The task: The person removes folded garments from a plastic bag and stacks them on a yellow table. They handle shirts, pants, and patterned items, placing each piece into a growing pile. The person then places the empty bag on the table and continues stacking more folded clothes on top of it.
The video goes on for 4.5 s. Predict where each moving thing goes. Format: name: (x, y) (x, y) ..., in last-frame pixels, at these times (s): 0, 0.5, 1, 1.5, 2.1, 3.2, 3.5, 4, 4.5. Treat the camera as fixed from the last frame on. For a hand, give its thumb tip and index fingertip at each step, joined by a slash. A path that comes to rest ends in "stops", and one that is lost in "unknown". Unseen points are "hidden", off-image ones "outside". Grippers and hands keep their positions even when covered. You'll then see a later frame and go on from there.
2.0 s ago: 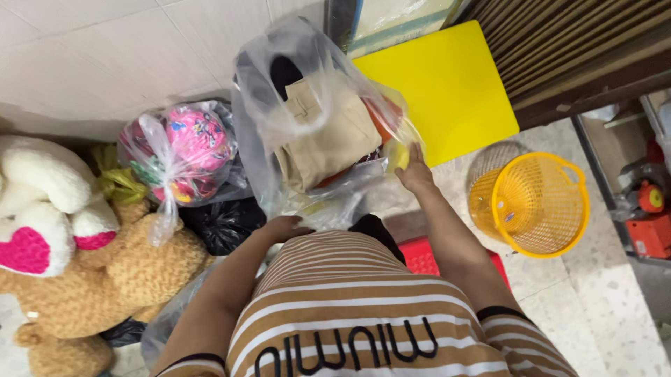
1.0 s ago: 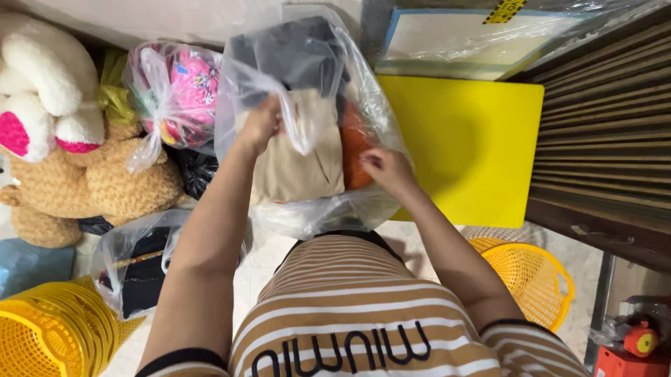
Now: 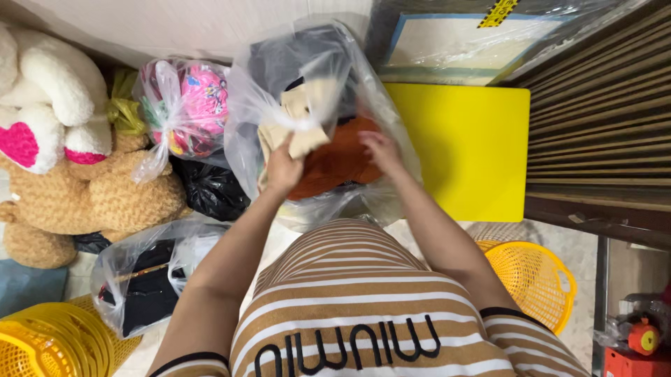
folded beige pants: (296, 126) (319, 130) (333, 150) (361, 162) (397, 182) (522, 108) (507, 112) (518, 111) (518, 111)
folded rust-orange garment: (338, 159) (356, 162) (372, 167) (407, 170) (337, 164) (467, 82) (452, 93) stops
light blue and maroon patterned garments: hidden hidden hidden hidden (304, 148) (304, 148) (304, 148) (310, 154) (328, 153)
left hand: (306, 150)/(293, 128) (339, 162)/(330, 137) (354, 204)/(353, 162) (312, 161)/(297, 147) (337, 174)/(325, 164) (480, 110)/(475, 83) (461, 153)/(464, 138) (285, 153)/(265, 137) (293, 205)/(269, 169)
right hand: (364, 140)/(361, 135) (377, 156)/(385, 148) (380, 156)/(386, 147) (399, 169)/(409, 149) (437, 197)/(447, 175) (567, 133)/(585, 116) (516, 150)/(537, 127) (342, 173)/(338, 146) (321, 172)/(340, 128)

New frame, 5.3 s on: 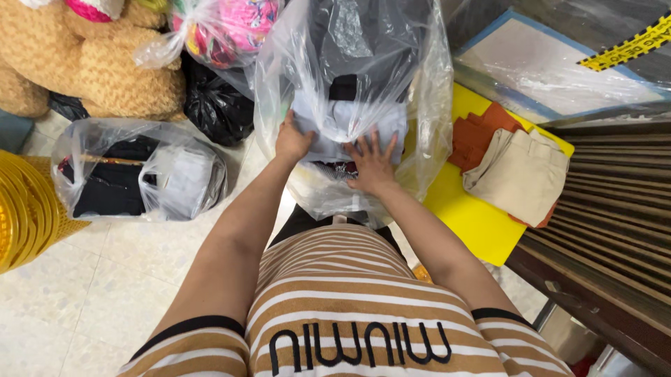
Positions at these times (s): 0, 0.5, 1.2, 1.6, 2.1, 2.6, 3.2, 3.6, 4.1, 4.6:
light blue and maroon patterned garments: (348, 131) (350, 120) (338, 134) (346, 144) (331, 179) (468, 193) (513, 177) (514, 167) (516, 186) (516, 186)
houndstooth Dior garment bundle: hidden hidden hidden hidden (366, 126) (366, 126) (366, 126) (366, 126) (340, 138) (336, 143)
left hand: (314, 133)/(288, 108) (312, 159)/(323, 158) (284, 141)/(320, 141) (338, 138)/(341, 144) (339, 154)/(353, 152) (472, 186)/(473, 184) (483, 215)/(473, 212) (367, 169)/(361, 158) (354, 211)/(350, 197) (313, 165)/(319, 168)
right hand: (351, 184)/(350, 143) (366, 131)/(355, 115) (365, 126)/(374, 103) (381, 124)/(395, 108) (373, 202)/(380, 171) (550, 219)/(559, 199) (534, 191)/(558, 168) (508, 159)/(529, 139) (346, 187)/(341, 144) (339, 165)/(331, 137)

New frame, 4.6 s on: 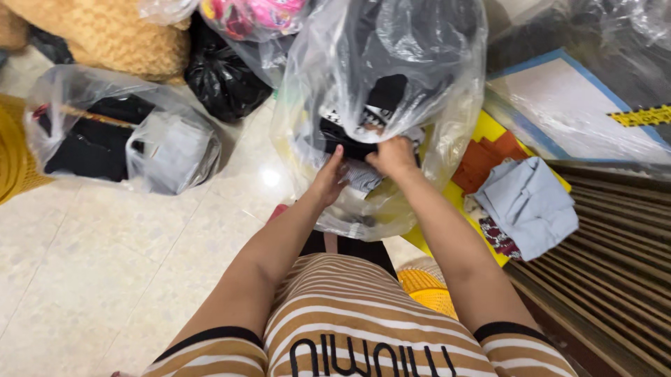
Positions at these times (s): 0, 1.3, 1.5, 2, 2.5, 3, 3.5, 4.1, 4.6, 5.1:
houndstooth Dior garment bundle: (365, 131) (393, 203) (436, 235) (492, 235) (513, 203) (516, 192) (529, 209) stops
clothes bundle with blue striped shirt: hidden (418, 153) (418, 153) (418, 153) (418, 153) (418, 153) (418, 153) (356, 133) (364, 132) (375, 131)
left hand: (337, 151)/(341, 154) (417, 211)/(409, 206) (472, 250)/(460, 235) (542, 231)/(546, 214) (550, 221)/(587, 200) (549, 218)/(565, 203) (551, 229)/(582, 212) (349, 190)/(357, 166) (359, 195)/(363, 162) (361, 169)/(354, 143)
right hand: (369, 157)/(367, 126) (432, 203)/(409, 197) (462, 239)/(442, 225) (521, 267)/(515, 248) (520, 253)/(526, 255) (548, 215)/(573, 205) (568, 227)/(607, 221) (374, 145)/(396, 130) (380, 148)/(375, 149) (366, 162)/(378, 143)

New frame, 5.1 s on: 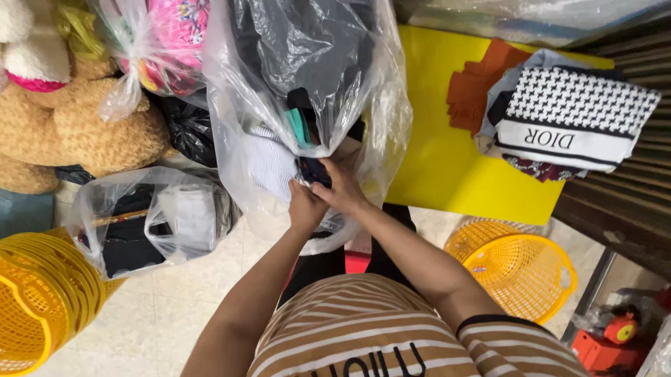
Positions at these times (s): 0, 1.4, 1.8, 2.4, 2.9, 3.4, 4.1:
clothes bundle with blue striped shirt: (294, 157) (320, 177) (447, 243) (612, 279) (520, 188) (505, 196) (504, 177)
left hand: (324, 182)/(300, 163) (300, 193)/(299, 183) (410, 302)/(401, 275) (617, 304)/(598, 262) (554, 212)/(561, 176) (491, 188)/(473, 162) (486, 165)/(462, 164)
right hand: (312, 185)/(316, 156) (329, 193)/(342, 161) (470, 305)/(497, 260) (596, 303)/(617, 279) (556, 185)/(543, 187) (538, 212)/(547, 214) (548, 192)/(543, 187)

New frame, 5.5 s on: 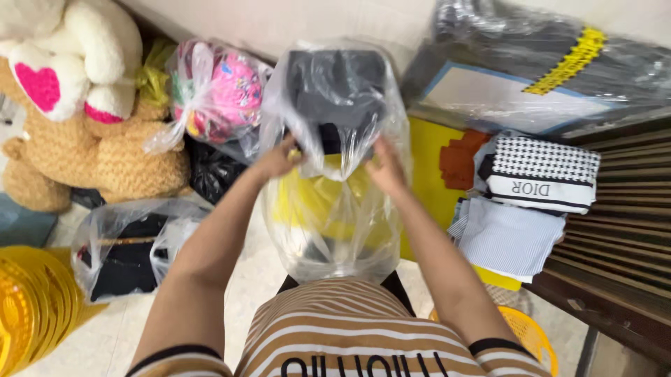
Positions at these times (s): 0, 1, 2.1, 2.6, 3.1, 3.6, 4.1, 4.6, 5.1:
large clear plastic bag: (333, 162) (327, 90) (326, 121) (317, 99) stops
folded black clothes stack: (338, 96) (338, 96) (338, 96) (336, 85) (322, 91) (331, 91) (351, 89) (403, 165) (443, 130)
left hand: (307, 153)/(295, 132) outside (274, 149)/(270, 138) (280, 82)/(272, 78) (290, 78)/(298, 84) (296, 77)/(300, 89) (279, 137)/(310, 147) (346, 120)/(356, 134) (412, 93)/(412, 92)
right hand: (364, 158)/(373, 127) (391, 61)/(393, 47) (379, 171)/(390, 142) (384, 108)/(413, 91) (338, 109)/(370, 89) (348, 107)/(381, 96) (369, 102)/(385, 93) (416, 195)/(425, 188) (431, 161)/(434, 176)

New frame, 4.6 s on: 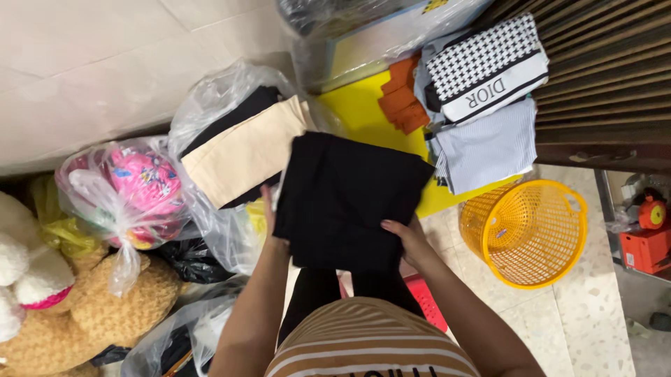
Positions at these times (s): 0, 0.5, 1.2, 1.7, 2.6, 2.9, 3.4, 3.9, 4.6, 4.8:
folded black clothes stack: (351, 202) (368, 122) (323, 126) stops
folded cream and black garments: (246, 150) (246, 150) (173, 156) (156, 147) (227, 186) (266, 187) (360, 119) (349, 110) stops
folded navy garment: hidden hidden hidden (236, 177) (176, 168) (200, 191) (261, 175) (250, 178) (235, 178) (236, 174)
left hand: (269, 188)/(292, 186) (311, 114)/(311, 108) (188, 203)/(199, 207) (187, 197)/(207, 184) (196, 187)/(227, 167) (208, 173)/(244, 152) (250, 161)/(246, 149) (251, 185)/(247, 174) (198, 197)/(186, 195) (203, 204)/(189, 211)
right hand: (385, 223)/(390, 198) (380, 150)/(396, 155) (238, 201)/(203, 169) (216, 157)/(192, 140) (275, 208)/(281, 152) (300, 200)/(303, 163) (384, 133)/(392, 102) (304, 158)/(320, 125) (221, 152)/(216, 132) (263, 137)/(275, 117)

